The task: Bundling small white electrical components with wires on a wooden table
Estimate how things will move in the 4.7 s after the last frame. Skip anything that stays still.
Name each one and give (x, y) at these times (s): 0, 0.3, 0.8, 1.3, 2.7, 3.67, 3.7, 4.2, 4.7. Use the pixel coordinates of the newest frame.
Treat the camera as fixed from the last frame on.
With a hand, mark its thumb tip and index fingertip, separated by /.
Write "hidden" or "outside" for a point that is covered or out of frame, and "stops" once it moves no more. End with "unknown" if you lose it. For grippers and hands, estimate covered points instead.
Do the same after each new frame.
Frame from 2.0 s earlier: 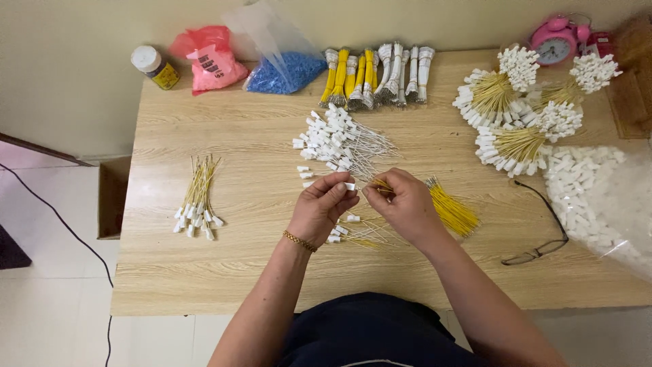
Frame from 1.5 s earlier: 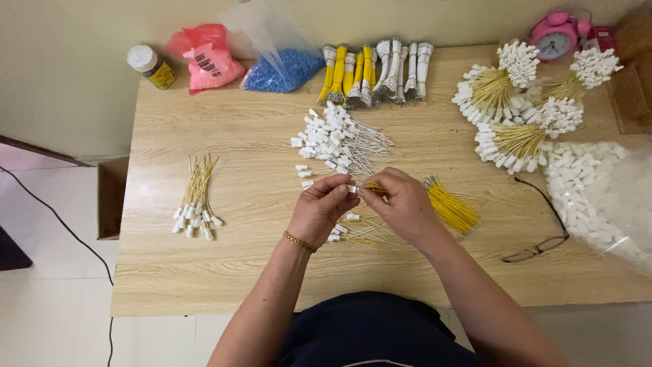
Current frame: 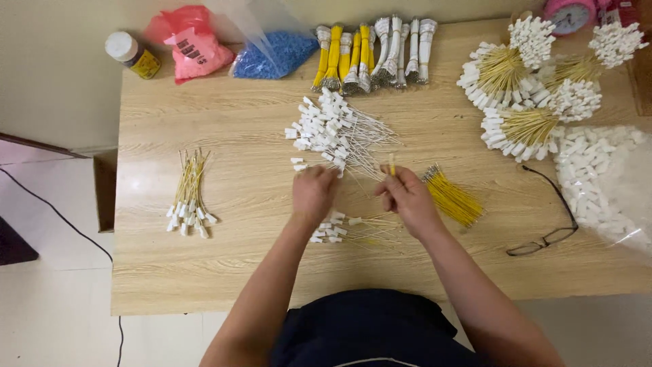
small bunch of yellow wires: (392, 175) (392, 181) (393, 184) (393, 185) (376, 192) (375, 193) (375, 193) (374, 194) (370, 198)
left hand: (337, 177)/(338, 173) (340, 165)/(345, 161) (339, 173)/(342, 165) (334, 169)/(339, 161) (334, 195)/(344, 187) (337, 195)/(342, 186) (337, 196)/(342, 186) (341, 199)/(346, 190) (341, 201)/(346, 194)
right hand: (389, 177)/(382, 170) (383, 176)/(384, 176) (378, 181)/(377, 180) (379, 182)/(378, 184) (364, 193)/(365, 196) (363, 202)/(361, 196) stops

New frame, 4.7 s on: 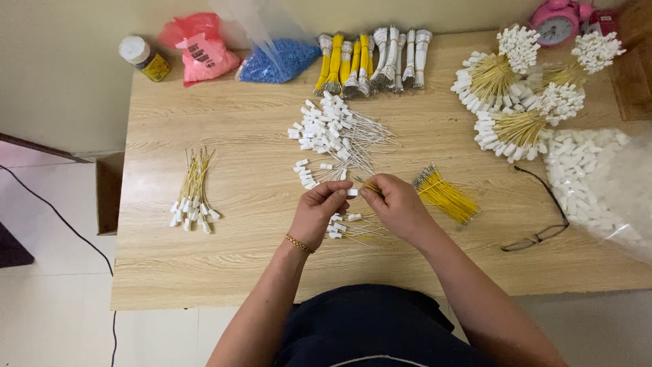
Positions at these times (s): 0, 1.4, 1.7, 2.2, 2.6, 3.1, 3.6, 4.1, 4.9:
small bunch of yellow wires: (373, 188) (382, 193) (353, 211) (378, 180) (367, 167) (356, 177) (367, 171) (369, 181) (380, 184)
white connector with wire: (352, 192) (364, 194) (340, 210) hidden hidden hidden hidden hidden hidden
white connector with wire: hidden hidden hidden hidden hidden (341, 172) (344, 175) (337, 180) (348, 185)
left hand: (345, 192)/(349, 186) (354, 220)/(353, 208) (345, 228)/(344, 220) (328, 172)/(331, 166) (319, 155)/(322, 144) (343, 175)/(344, 171) (346, 177)/(350, 180) (338, 180)/(339, 182) (342, 185)/(345, 173)
right hand: (364, 189)/(365, 189) (375, 202)/(383, 199) (350, 219)/(355, 214) (377, 182)/(375, 177) (369, 170)/(362, 169) (362, 181)/(357, 178) (368, 171)/(360, 175) (365, 189)/(363, 185) (371, 185)/(373, 185)

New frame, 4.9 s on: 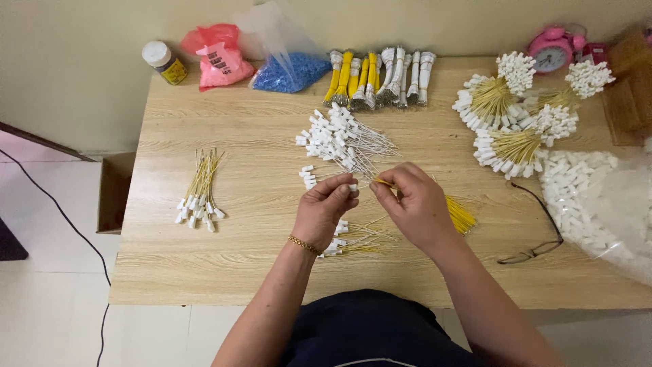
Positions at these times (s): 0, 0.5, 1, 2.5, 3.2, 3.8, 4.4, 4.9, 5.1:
small bunch of yellow wires: (384, 183) (383, 189) (377, 191) (372, 193) (366, 195) (375, 192) (372, 192) (363, 205) (361, 210)
white connector with wire: (352, 187) (354, 189) (358, 194) (343, 215) hidden hidden hidden hidden hidden
white connector with wire: hidden hidden hidden hidden (349, 194) (350, 197) (352, 199) (353, 212) (352, 218)
left hand: (346, 187)/(349, 176) (350, 191)/(354, 175) (354, 197)/(356, 183) (322, 205)/(318, 199) (349, 197)/(349, 192) (344, 196)/(345, 192) (346, 200)/(348, 195) (347, 212)/(349, 208) (347, 218)/(348, 216)
right hand: (375, 184)/(377, 185) (374, 193)/(378, 192) (368, 197)/(371, 195) (373, 196)/(372, 197) (360, 199)/(360, 200) (367, 196)/(364, 195) (363, 197)/(365, 198) (360, 210)/(362, 211) (358, 215)/(362, 219)

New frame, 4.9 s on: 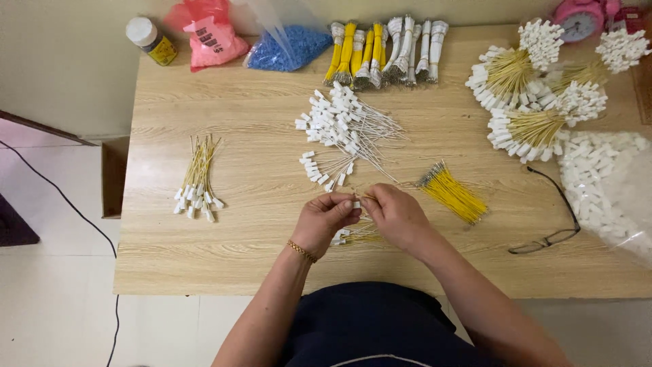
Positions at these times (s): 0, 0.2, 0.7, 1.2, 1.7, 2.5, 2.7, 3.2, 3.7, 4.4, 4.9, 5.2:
small bunch of yellow wires: (367, 197) (365, 201) (364, 206) (386, 190) (395, 185) (378, 155) (374, 165) (379, 169) (382, 175) (384, 176) (374, 185) (367, 188)
white connector with wire: hidden hidden hidden hidden hidden (358, 154) (360, 163) (357, 168) (352, 172) (354, 175) (351, 186) (355, 191)
left hand: (350, 204)/(352, 199) (350, 208)/(351, 206) (347, 185)/(343, 178) (327, 172)/(325, 167) (323, 128)/(323, 115) (359, 157)/(362, 149) (359, 163)/(361, 159) (357, 168)/(357, 162) (344, 165)/(350, 164) (346, 168)/(353, 166) (345, 180)/(349, 179) (349, 186)/(351, 185)
right hand: (364, 203)/(366, 203) (361, 207)/(366, 211) (370, 211)/(371, 217) (385, 194)/(380, 188) (392, 185)/(388, 183) (379, 158)/(375, 153) (371, 170)/(368, 164) (370, 176)/(371, 169) (369, 180)/(373, 178) (370, 180)/(374, 178) (369, 189)/(367, 187) (360, 193)/(365, 193)

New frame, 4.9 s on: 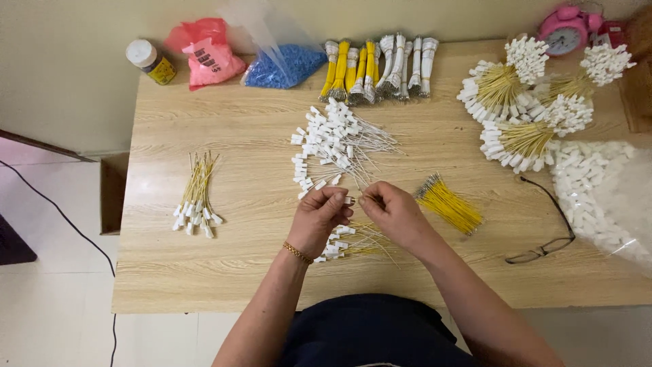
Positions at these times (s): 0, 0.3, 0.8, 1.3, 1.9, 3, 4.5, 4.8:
white connector with wire: hidden hidden hidden hidden (352, 176) (352, 186) (354, 202) (354, 201)
left hand: (342, 194)/(346, 193) (346, 200)/(348, 199) (331, 160)/(336, 151) (332, 162)/(333, 164) (350, 181)/(349, 170) (343, 185)/(348, 179) (348, 200)/(349, 196) (346, 199)/(348, 196)
right hand: (365, 203)/(364, 201) (357, 207)/(362, 207) (363, 222)/(363, 224) (378, 182)/(375, 178) (374, 178)/(374, 180) (367, 189)/(367, 191) (363, 200)/(366, 201) (362, 204)/(363, 205)

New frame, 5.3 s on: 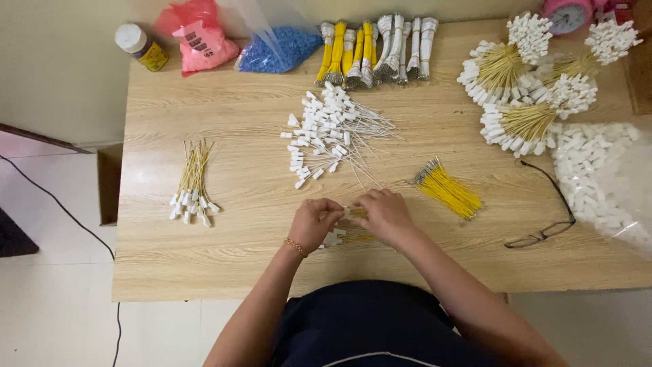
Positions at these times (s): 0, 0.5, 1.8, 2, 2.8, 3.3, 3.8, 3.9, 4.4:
bunch of white connectors with yellow and white wires: (344, 234) (342, 229) (217, 189) (226, 190) stops
small bunch of yellow wires: hidden hidden hidden hidden (464, 160) (466, 165) (566, 137) (532, 144) (411, 192)
left hand: (343, 213)/(343, 213) (349, 247)/(350, 207) (240, 178)/(218, 171) (278, 165)/(266, 149) (329, 175)/(328, 157) (436, 215)/(448, 180) (435, 220)/(441, 182) (433, 219)/(440, 183) (392, 146)/(401, 135)
right hand: (355, 221)/(358, 207) (354, 220)/(352, 213) (445, 186)/(453, 178) (442, 187)/(450, 178) (463, 165)/(463, 155) (456, 170)/(458, 165) (574, 112)/(567, 109) (525, 126)/(530, 127) (389, 180)/(396, 192)

